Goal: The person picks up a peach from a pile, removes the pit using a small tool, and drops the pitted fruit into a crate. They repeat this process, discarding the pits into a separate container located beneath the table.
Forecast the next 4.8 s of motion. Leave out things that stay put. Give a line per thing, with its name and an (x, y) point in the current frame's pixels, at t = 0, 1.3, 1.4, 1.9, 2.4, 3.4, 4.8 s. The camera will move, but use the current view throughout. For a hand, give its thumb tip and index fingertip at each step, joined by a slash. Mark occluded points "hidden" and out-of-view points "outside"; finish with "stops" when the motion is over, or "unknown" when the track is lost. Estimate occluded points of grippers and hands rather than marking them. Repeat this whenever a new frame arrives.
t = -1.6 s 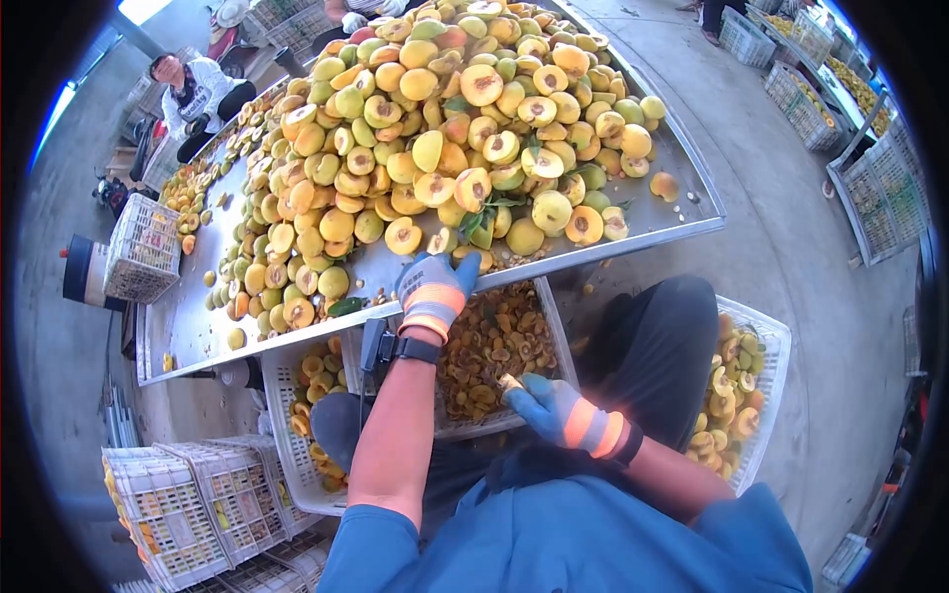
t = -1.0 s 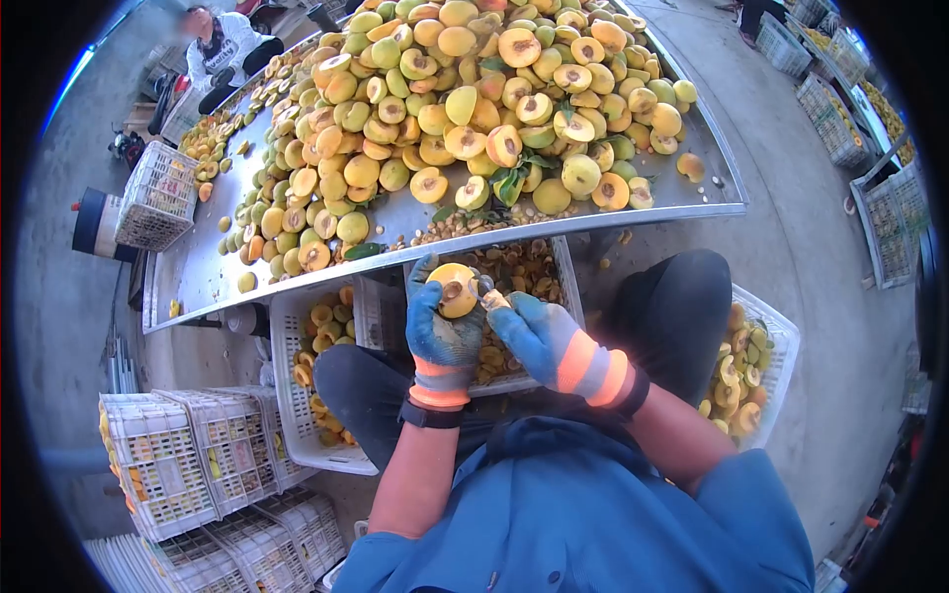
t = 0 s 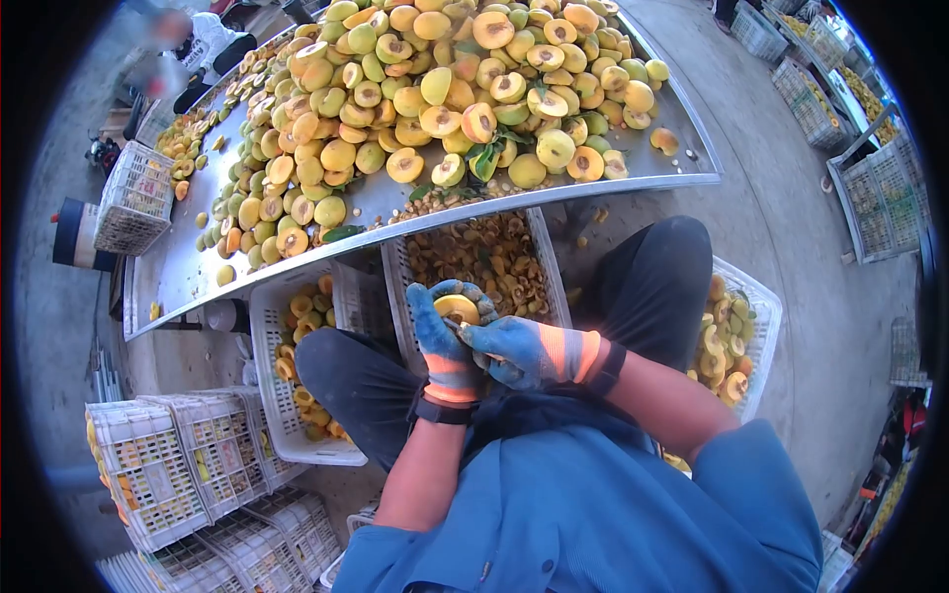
small pitting tool: (463, 329) (501, 291) (500, 276) (456, 280) (458, 300) (468, 339) (480, 318)
pale yellow peach half: (448, 170) (455, 170) (448, 172) (421, 269) (436, 298) (454, 310) hidden
left hand: (412, 287)/(455, 288) (460, 173)/(430, 160) (452, 171)/(424, 160) (431, 278)/(420, 258) (419, 302)/(420, 274) (424, 290)/(453, 290) (314, 238)/(309, 232)
right hand: (467, 330)/(483, 367) (507, 308)/(502, 305) (506, 291)/(503, 297) (464, 297)/(464, 305) (464, 314)/(452, 329) (467, 331)/(484, 366) (487, 332)/(504, 328)

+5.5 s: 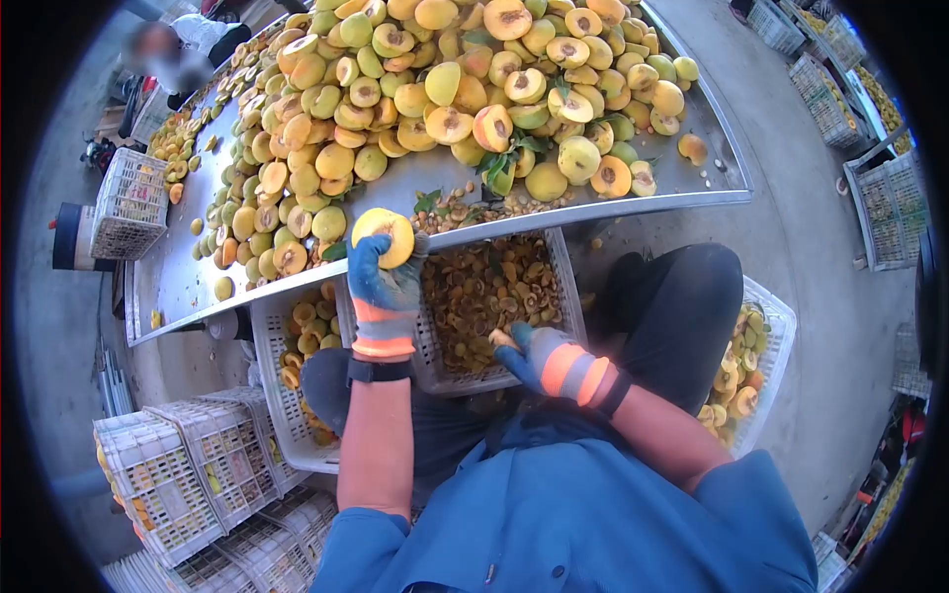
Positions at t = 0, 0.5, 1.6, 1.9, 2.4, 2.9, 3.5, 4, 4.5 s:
small pitting tool: (501, 339) (464, 362) (495, 386) (475, 363) (509, 341) (536, 312) (478, 343) (479, 357) (487, 362)
yellow peach half: (383, 237) (441, 360) (479, 351) (365, 355) hidden hidden hidden hidden hidden
orange-yellow peach half: (492, 127) (492, 127) (492, 127) (492, 127) (492, 127) (476, 149) (451, 336) (461, 346) (470, 345)
left hand: (380, 237)/(381, 211) (425, 350)/(432, 327) (441, 335)/(474, 324) (364, 354)/(343, 331) (451, 173)/(431, 160) (489, 157)/(454, 143) (411, 336)/(437, 305) (455, 342)/(457, 328) (432, 338)/(459, 323)
right hand: (500, 341)/(513, 339) (472, 386)/(472, 377) (500, 372)/(510, 408) (491, 369)/(502, 391) (509, 355)/(512, 358) (540, 337)/(531, 328) (486, 372)/(482, 353) (488, 389)/(481, 373) (495, 393)/(482, 382)

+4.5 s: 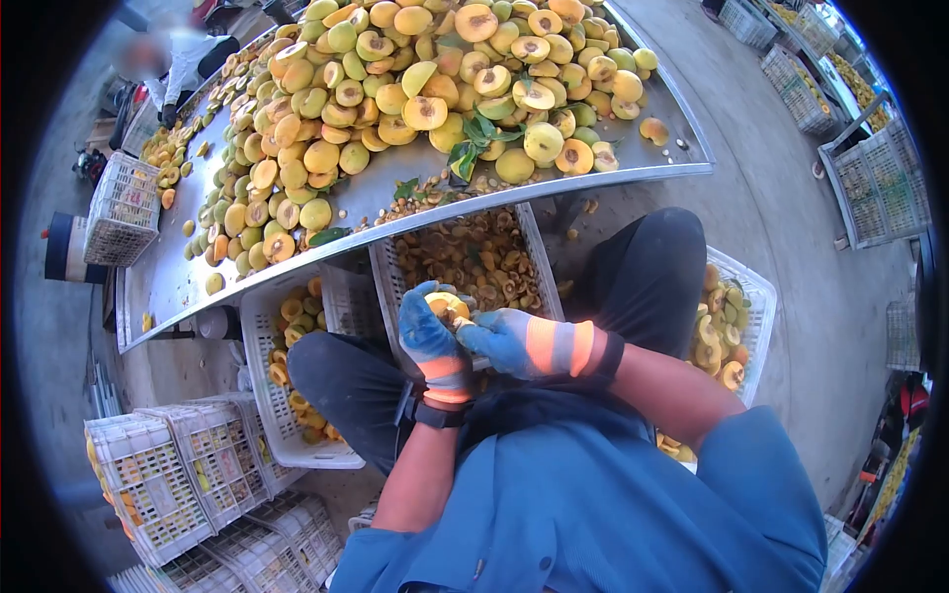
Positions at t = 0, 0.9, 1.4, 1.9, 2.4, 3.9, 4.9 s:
small pitting tool: (461, 322) (461, 322) (466, 322) (492, 266) (432, 278) (469, 331) (434, 252)
orange-yellow peach half: (445, 307) (379, 326) hidden hidden hidden hidden hidden
yellow peach half: (426, 113) (426, 113) (426, 113) (424, 120) (410, 277) (260, 351) hidden
pale yellow peach half: (418, 77) (418, 77) (418, 77) (418, 77) (418, 77) (418, 77) (400, 255)
left hand: (409, 296)/(435, 286) (371, 311)/(371, 303) (293, 234)/(290, 224) (429, 117)/(403, 122) (383, 262)/(402, 245) (271, 324)/(251, 322) (362, 254)/(393, 226)
right hand: (470, 349)/(458, 343) (470, 338)/(477, 351) (474, 339)/(472, 337) (499, 284)/(495, 284) (446, 302)/(439, 290) (468, 338)/(489, 335) (446, 279)/(449, 276)

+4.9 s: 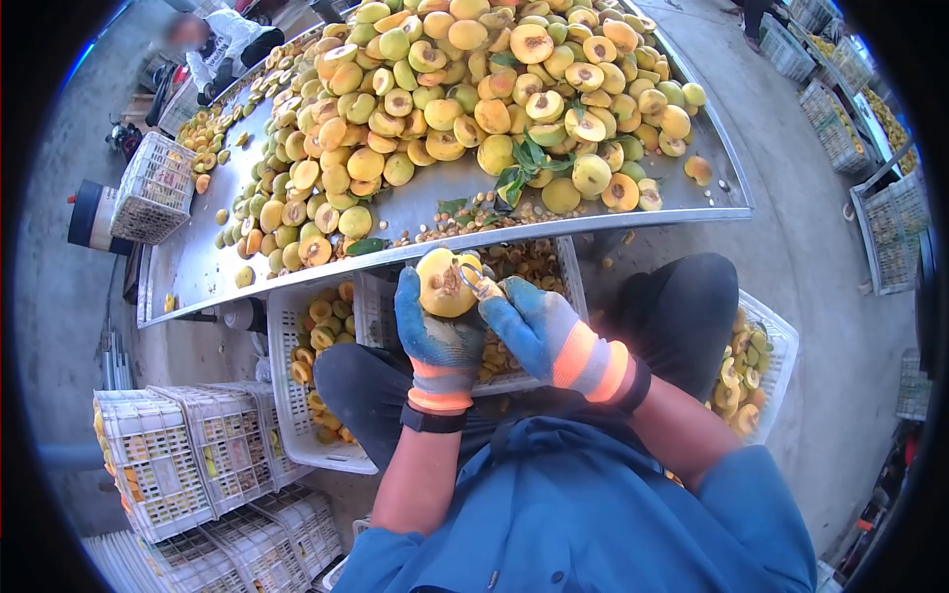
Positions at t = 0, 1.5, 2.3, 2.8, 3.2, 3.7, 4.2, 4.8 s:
small pitting tool: (482, 286) (490, 349) (491, 363) (501, 373) (503, 338) (542, 323) (536, 285) (497, 330)
pale yellow peach half: (445, 282) (471, 338) (483, 341) (490, 342) (307, 363) hidden hidden hidden
greenish peach half: (510, 188) (510, 188) (510, 188) (510, 188) (510, 188) (508, 183) (447, 246) (472, 325)
left hand: (408, 278)/(441, 252) (443, 320)/(463, 308) (454, 333)/(472, 315) (454, 327)/(491, 314) (311, 354)/(289, 341) (520, 190)/(502, 170) (429, 228)/(453, 217) (445, 313)/(468, 297)
right hand: (493, 315)/(494, 310) (498, 370)/(492, 355) (494, 365)/(505, 394) (503, 368)/(514, 405) (505, 356)/(520, 355) (545, 347)/(537, 338) (543, 309)/(538, 317) (505, 357)/(498, 343)

